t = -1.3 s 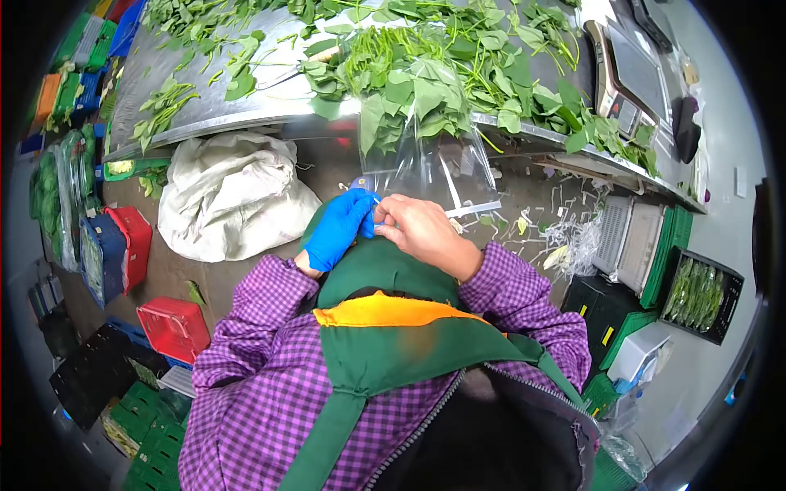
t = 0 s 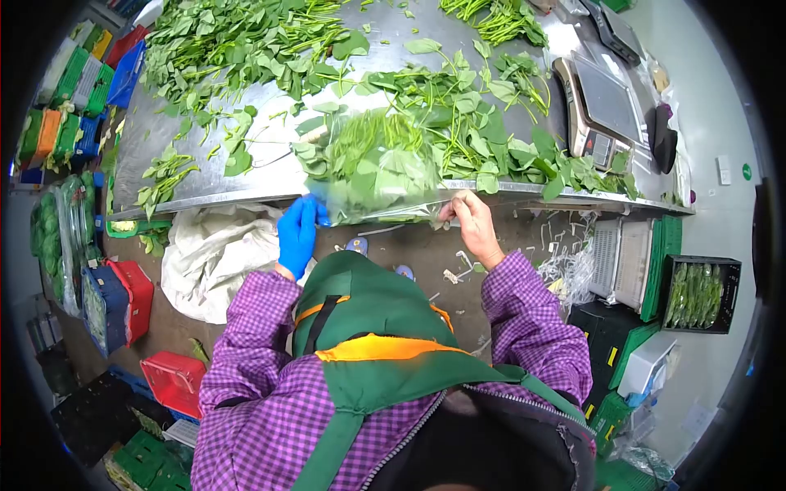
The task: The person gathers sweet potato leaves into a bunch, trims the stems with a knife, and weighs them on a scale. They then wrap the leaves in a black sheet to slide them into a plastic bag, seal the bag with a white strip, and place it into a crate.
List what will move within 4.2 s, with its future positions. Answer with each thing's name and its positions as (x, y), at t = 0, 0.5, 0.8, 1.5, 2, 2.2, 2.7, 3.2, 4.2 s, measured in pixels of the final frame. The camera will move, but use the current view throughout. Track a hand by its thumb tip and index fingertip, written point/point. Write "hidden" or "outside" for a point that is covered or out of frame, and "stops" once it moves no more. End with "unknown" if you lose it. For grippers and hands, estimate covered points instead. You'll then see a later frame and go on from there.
clear plastic bag of sweet potato leaves: (378, 166) (376, 166) (372, 161) (395, 96) (528, 251) (553, 303) (590, 371) (625, 306) (677, 245)
left hand: (318, 207)/(323, 206) (365, 231)/(370, 209) (387, 226)/(395, 178) (315, 99)/(326, 73) (500, 236)/(510, 219) (544, 293)/(553, 271) (579, 361)/(589, 341) (646, 253)/(640, 261) (677, 234)/(673, 241)
right hand: (451, 204)/(447, 208) (438, 206)/(435, 216) (451, 206)/(448, 204) (454, 132)/(457, 122) (597, 301)/(586, 274) (543, 362)/(564, 327) (564, 398)/(578, 385) (613, 339)/(623, 329) (673, 276)/(670, 275)

